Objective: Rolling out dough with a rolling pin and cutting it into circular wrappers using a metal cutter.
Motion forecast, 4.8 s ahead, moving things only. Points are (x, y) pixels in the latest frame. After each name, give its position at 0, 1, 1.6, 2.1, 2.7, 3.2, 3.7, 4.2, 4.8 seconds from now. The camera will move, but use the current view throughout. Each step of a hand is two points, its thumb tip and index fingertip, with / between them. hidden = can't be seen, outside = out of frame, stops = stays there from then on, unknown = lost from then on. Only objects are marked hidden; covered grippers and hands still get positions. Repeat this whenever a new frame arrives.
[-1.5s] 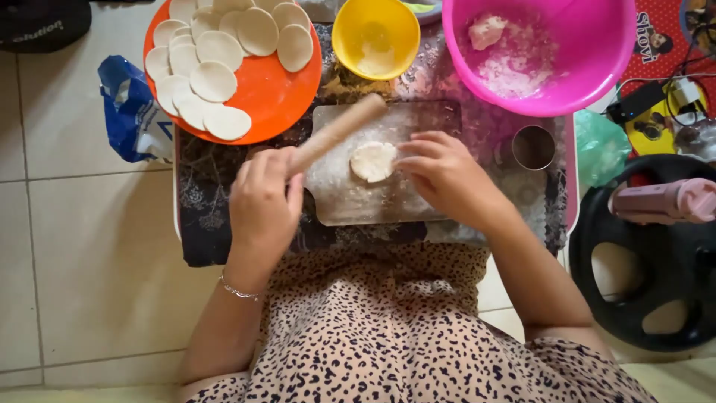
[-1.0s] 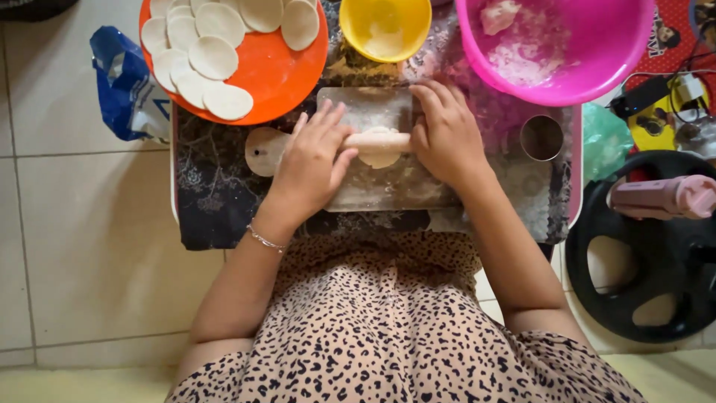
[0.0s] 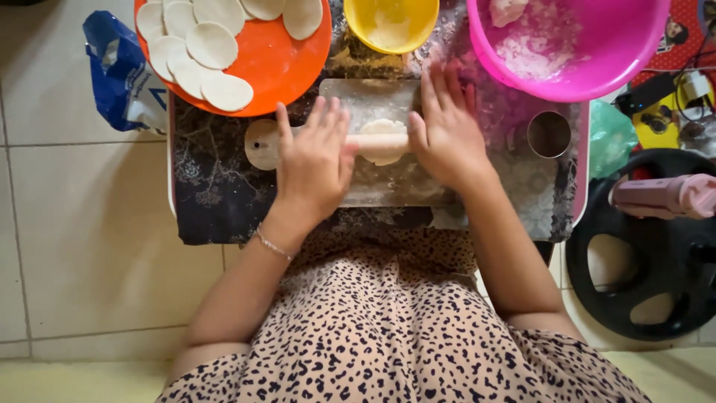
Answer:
wooden rolling pin: (378, 143) (380, 139) (384, 147) (385, 159) (382, 177) (383, 146) (383, 128) (385, 134) (384, 118)
left hand: (352, 143)/(345, 107) (353, 93)/(317, 39) (351, 117)/(323, 56) (356, 144)/(333, 90) (362, 173)/(341, 122) (344, 135)/(330, 84) (355, 84)/(330, 22) (366, 99)/(330, 45) (364, 68)/(328, 10)
right hand: (414, 111)/(429, 69) (413, 99)/(436, 61) (417, 117)/(437, 78) (416, 141)/(435, 101) (412, 171)/(426, 128) (435, 131)/(453, 93) (420, 96)/(442, 52) (416, 101)/(439, 61) (414, 70)/(440, 37)

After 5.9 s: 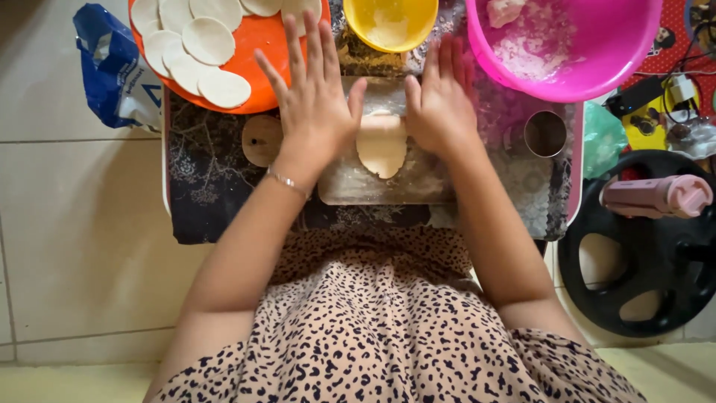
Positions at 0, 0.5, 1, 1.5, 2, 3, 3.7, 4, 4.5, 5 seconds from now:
wooden rolling pin: (380, 127) (378, 105) (382, 141) (384, 136) (384, 109) (380, 183) (476, 130) (483, 126) (526, 121) (364, 138)
piece of white dough: (381, 146) (382, 141) (384, 143) (384, 142) (385, 137) (386, 148) (387, 154) (388, 148) (419, 141) (383, 140)
left hand: (363, 75)/(321, 18) (361, 28)/outside (367, 111)/(332, 53) (369, 100)/(331, 45) (371, 46)/outside (362, 156)/(348, 107) (373, 129)/(377, 109) (380, 122)/(374, 119) (400, 133)/(392, 136) (323, 108)/(334, 85)
right hand: (410, 74)/(440, 40) (416, 51)/(442, 12) (408, 104)/(438, 64) (410, 98)/(438, 57) (414, 57)/(438, 25) (403, 191)/(409, 167) (483, 166)/(501, 146) (487, 168)/(506, 148) (519, 167)/(536, 146) (413, 146)/(411, 124)

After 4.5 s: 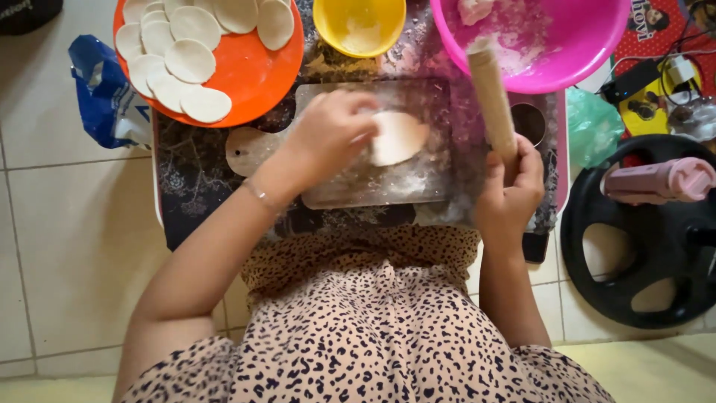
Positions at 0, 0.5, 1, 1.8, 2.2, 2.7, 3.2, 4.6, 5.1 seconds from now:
wooden rolling pin: (494, 112) (343, 137) (360, 129) (366, 134) (370, 151) (370, 156) (366, 129) (367, 129) (365, 99)
piece of white dough: (396, 138) (359, 138) (365, 137) (367, 134) (366, 130) (367, 132) (368, 135) (368, 134) (370, 129)
left hand: (378, 130)/(370, 134) (301, 110)/(309, 88) (335, 91)/(312, 42) (340, 107)/(319, 51) (353, 146)/(331, 91) (354, 151)/(333, 97) (345, 95)/(316, 41) (355, 91)/(320, 36) (344, 25)/outside
right hand: (491, 156)/(506, 135) (393, 144)/(389, 122) (387, 88)/(399, 55) (393, 99)/(408, 58) (397, 131)/(410, 91) (398, 137)/(414, 94) (393, 86)/(411, 49) (390, 84)/(415, 46) (398, 36)/(405, 19)

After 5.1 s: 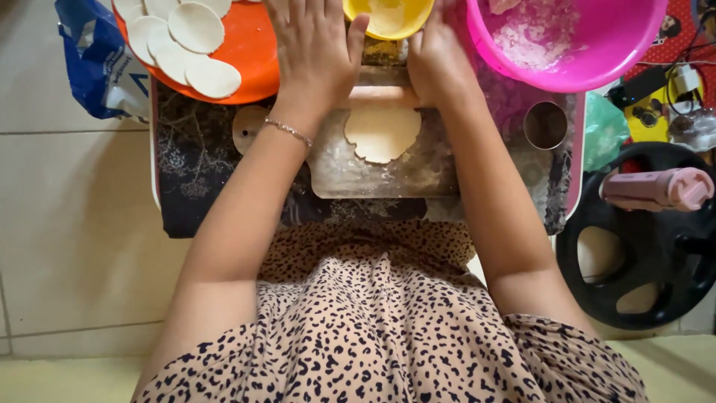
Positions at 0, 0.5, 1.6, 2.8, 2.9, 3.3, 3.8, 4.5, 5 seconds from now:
wooden rolling pin: (378, 97) (378, 129) (377, 111) (383, 168) (382, 178) (311, 128) (309, 125) (302, 125) (302, 125)
piece of white dough: (383, 131) (384, 139) (383, 142) (399, 143) (372, 144) stops
round metal cutter: (545, 124) (545, 124) (545, 124) (545, 124) (545, 124) (538, 134) (397, 143) (390, 140) (385, 137)
left hand: (363, 17)/outside (381, 84)/(331, 20) (381, 56)/outside (384, 190)/(366, 129) (374, 195)/(365, 155) (314, 154)/(292, 137) (327, 147)/(323, 125) (347, 153)/(345, 120) (330, 150)/(334, 129)
right hand: (418, 31)/(426, 11) (407, 77)/(440, 43) (415, 56)/(443, 18) (394, 168)/(424, 117) (420, 179)/(438, 137) (492, 144)/(565, 122) (385, 166)/(414, 105) (363, 168)/(394, 96) (358, 136)/(361, 127)

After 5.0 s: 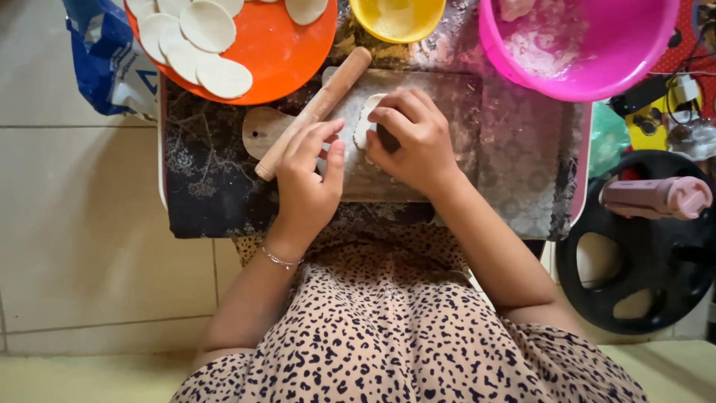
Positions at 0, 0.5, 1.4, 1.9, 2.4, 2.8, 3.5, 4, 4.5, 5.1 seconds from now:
piece of white dough: (368, 121) (368, 121) (368, 121) (368, 121) (368, 121) (368, 121) (407, 140) (410, 177) (375, 176) (375, 171)
round metal cutter: (393, 130) (393, 126) (467, 118) (551, 152) (561, 160) stops
left hand: (339, 139)/(344, 119) (335, 138)/(340, 119) (386, 140)/(376, 106) (399, 144)/(378, 110) (397, 137)/(378, 114) (376, 124)/(373, 83) (370, 104)/(373, 79) (367, 179)/(380, 167) (330, 168)/(342, 157) (348, 151)/(346, 137)
right hand: (366, 127)/(369, 119) (374, 123)/(375, 119) (480, 99)/(474, 88) (529, 140)/(548, 129) (554, 147)/(574, 134) (413, 144)/(435, 96) (418, 131)/(428, 94) (427, 165)/(408, 148) (375, 154)/(404, 103) (393, 128)/(405, 125)

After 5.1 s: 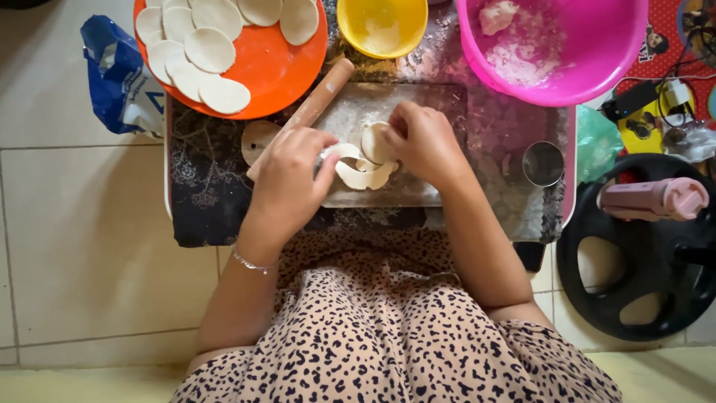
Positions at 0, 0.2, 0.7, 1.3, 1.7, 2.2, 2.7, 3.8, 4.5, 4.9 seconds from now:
piece of white dough: (360, 171) (361, 174) (361, 172) (357, 169) (357, 169) (357, 169) (357, 169) (361, 168) (384, 130) (385, 129)
round dough wrapper: (379, 142) (379, 142) (382, 134) (374, 116) (312, 100) (240, 25) (236, 19) stops
left hand: (338, 156)/(336, 143) (345, 159)/(345, 145) (346, 153)/(343, 140) (357, 114)/(356, 96) (302, 95)/(303, 86) (236, 6)/(228, 2) unknown
right hand: (384, 134)/(396, 131) (384, 142)/(397, 139) (391, 129)/(400, 127) (381, 118)/(384, 112) (381, 114)/(377, 108) (403, 105)/(399, 104) (381, 125)/(364, 105) (381, 172)/(369, 149) (381, 143)/(388, 145) (382, 136)/(385, 139)

